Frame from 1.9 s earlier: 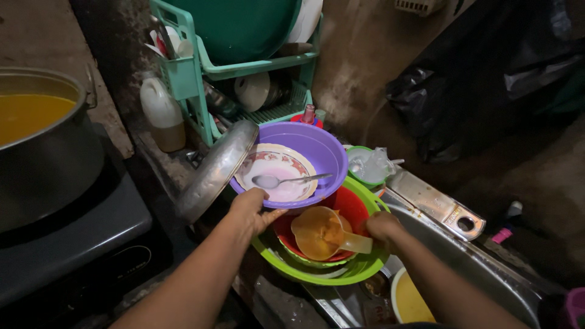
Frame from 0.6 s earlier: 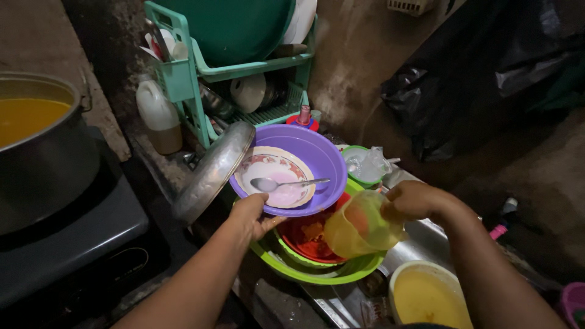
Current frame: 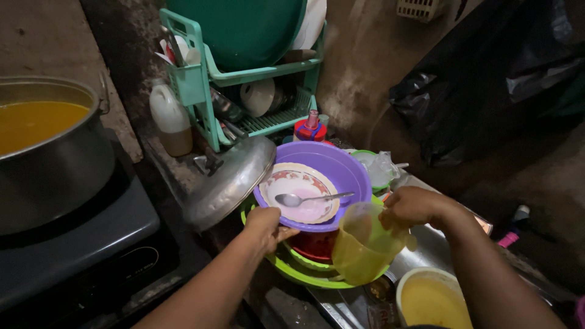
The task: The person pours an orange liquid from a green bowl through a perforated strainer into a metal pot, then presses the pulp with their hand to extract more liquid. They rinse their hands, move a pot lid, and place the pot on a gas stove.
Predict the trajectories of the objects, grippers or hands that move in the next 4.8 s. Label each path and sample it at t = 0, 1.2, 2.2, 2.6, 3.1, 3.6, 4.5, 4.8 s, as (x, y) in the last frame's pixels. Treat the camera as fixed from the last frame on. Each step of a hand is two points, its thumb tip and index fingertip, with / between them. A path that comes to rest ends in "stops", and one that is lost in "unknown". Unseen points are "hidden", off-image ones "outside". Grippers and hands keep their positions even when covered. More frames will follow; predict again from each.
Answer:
yellow plastic measuring jug: (366, 243) (338, 198) (55, 291) outside hidden hidden hidden hidden
purple basin with dish and spoon: (314, 186) (339, 210) (289, 258) hidden hidden hidden hidden hidden
metal pot lid with black knob: (229, 183) (232, 202) (232, 202) (232, 202) hidden hidden hidden hidden
left hand: (279, 216)/(284, 207) (294, 225)/(296, 224) outside unknown
right hand: (381, 219)/(383, 225) (363, 183)/(366, 191) (34, 288)/(88, 298) outside unknown

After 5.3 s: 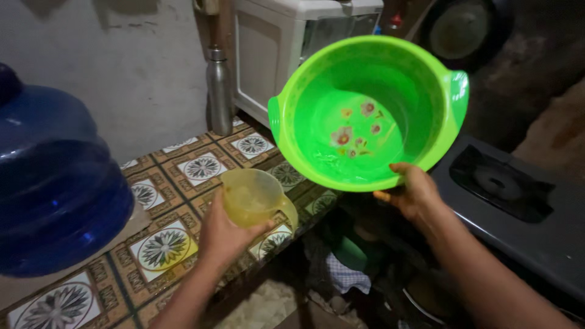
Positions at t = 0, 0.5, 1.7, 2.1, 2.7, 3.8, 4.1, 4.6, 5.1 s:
yellow plastic measuring jug: (252, 197) (306, 199) (299, 194) (293, 187) (257, 203) (232, 197) (277, 184) (454, 197) outside
green basin with flower print: (367, 114) (384, 72) (348, 45) (349, 35) (313, 81) (248, 180) (248, 180) (248, 180) hidden
left hand: (272, 224)/(221, 182) (322, 220)/(285, 177) (318, 204)/(286, 167) (313, 205)/(278, 170) (276, 219)/(233, 184) (253, 218)/(199, 179) (301, 208)/(249, 169) (490, 232)/(440, 172) outside
right hand: (394, 165)/(388, 164) (419, 136)/(404, 137) (394, 123)/(382, 126) (389, 118)/(380, 110) (340, 143)/(329, 147) (291, 200)/(286, 228) (337, 227)/(319, 175) (472, 232)/(465, 219) outside

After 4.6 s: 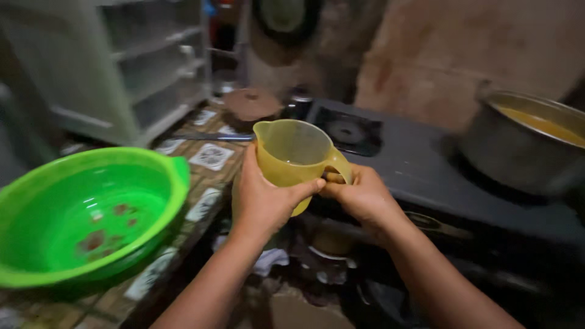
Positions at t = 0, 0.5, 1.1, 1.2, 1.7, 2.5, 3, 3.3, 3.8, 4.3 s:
yellow plastic measuring jug: (293, 160) (489, 146) outside outside outside (584, 97) outside outside outside outside
left hand: (320, 182)/(272, 142) (541, 168)/(474, 127) outside/(563, 103) outside/(565, 96) (565, 109)/(552, 75) (540, 113)/(526, 83) (542, 114)/(530, 85) (543, 115)/(532, 86) (550, 115)/(543, 84) outside
right hand: (318, 185)/(313, 176) (534, 157)/(529, 142) outside outside outside outside outside outside outside outside

